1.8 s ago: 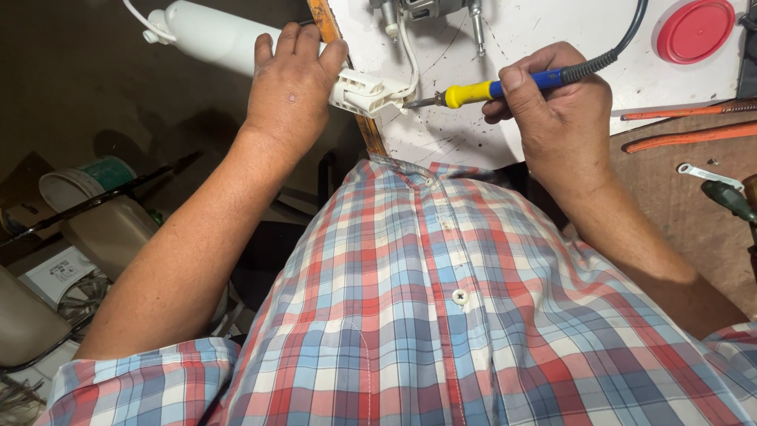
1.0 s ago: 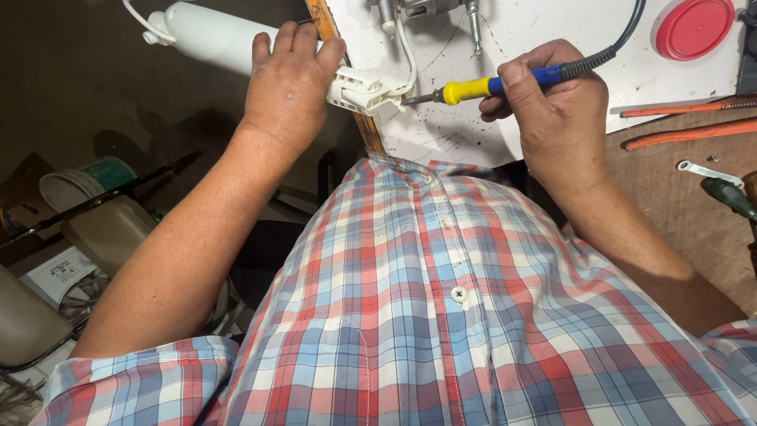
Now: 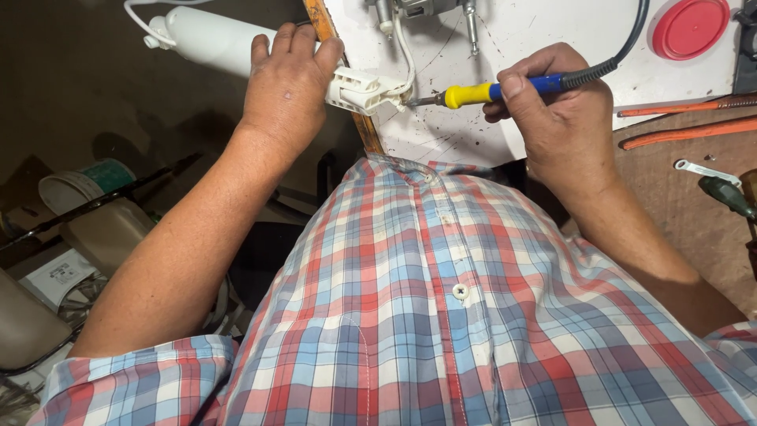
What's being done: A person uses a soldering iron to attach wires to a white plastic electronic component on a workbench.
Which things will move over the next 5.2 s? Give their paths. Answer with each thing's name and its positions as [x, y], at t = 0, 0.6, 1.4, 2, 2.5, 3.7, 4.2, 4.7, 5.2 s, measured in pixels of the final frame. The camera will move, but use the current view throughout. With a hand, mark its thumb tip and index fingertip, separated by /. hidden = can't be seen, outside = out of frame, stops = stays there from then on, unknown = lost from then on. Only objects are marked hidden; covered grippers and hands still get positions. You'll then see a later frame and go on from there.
yellow and blue soldering iron: [492, 92] [492, 93] [489, 93] [490, 94] [487, 94] [487, 94] [484, 104] [477, 115] [474, 115]
right hand: [506, 74]/[510, 81] [506, 76]/[509, 82] [504, 76]/[506, 83] [503, 77]/[506, 84] [501, 76]/[505, 85] [498, 79]/[501, 84] [495, 98]/[492, 96] [487, 118]/[484, 112] [482, 120]/[479, 116]

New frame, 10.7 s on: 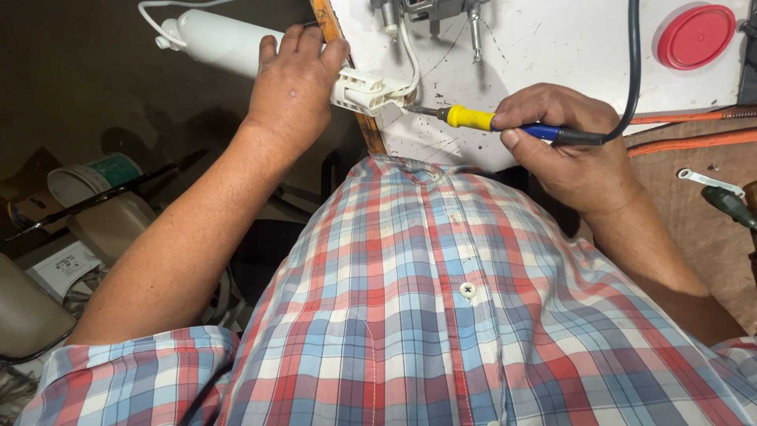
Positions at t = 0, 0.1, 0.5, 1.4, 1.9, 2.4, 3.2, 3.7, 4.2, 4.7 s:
yellow and blue soldering iron: [493, 122] [495, 121] [493, 120] [505, 112] stops
right hand: [502, 131]/[502, 126] [503, 129]/[502, 125] [503, 128]/[502, 124] [519, 118]/[520, 111] [516, 118]/[515, 112] [521, 116]/[521, 108] [517, 118]/[515, 109] [518, 116]/[517, 108] [520, 116]/[520, 109] [517, 120]/[513, 112]

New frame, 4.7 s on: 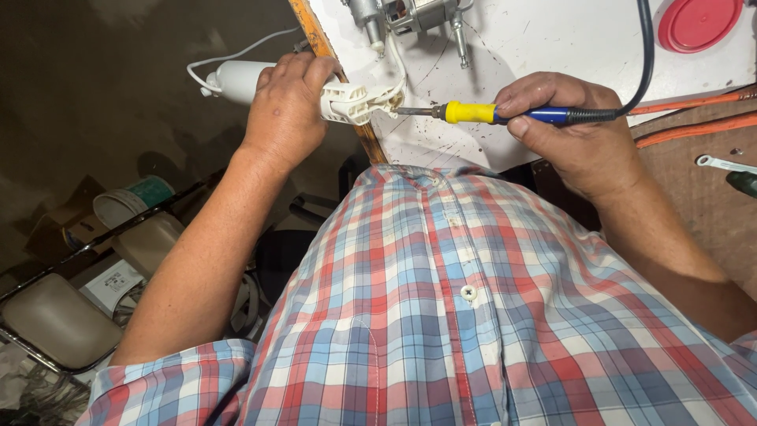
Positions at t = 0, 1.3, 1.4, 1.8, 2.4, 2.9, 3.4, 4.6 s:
yellow and blue soldering iron: [496, 114] [490, 121] [487, 122] [497, 121] [493, 119] [495, 118] [494, 120] [487, 127]
right hand: [508, 123]/[503, 115] [500, 129]/[496, 123] [500, 128]/[494, 122] [509, 127]/[505, 122] [504, 127]/[500, 121] [505, 127]/[501, 122] [505, 130]/[499, 124] [500, 135]/[493, 127]

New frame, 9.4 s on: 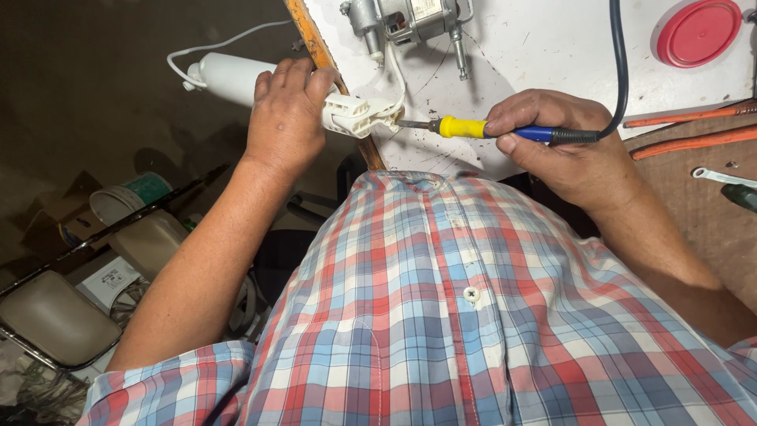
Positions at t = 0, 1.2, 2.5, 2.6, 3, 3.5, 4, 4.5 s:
right hand: [496, 141]/[490, 133] [497, 138]/[492, 130] [501, 138]/[494, 131] [504, 138]/[497, 130] [503, 137]/[496, 128] [506, 130]/[500, 119] stops

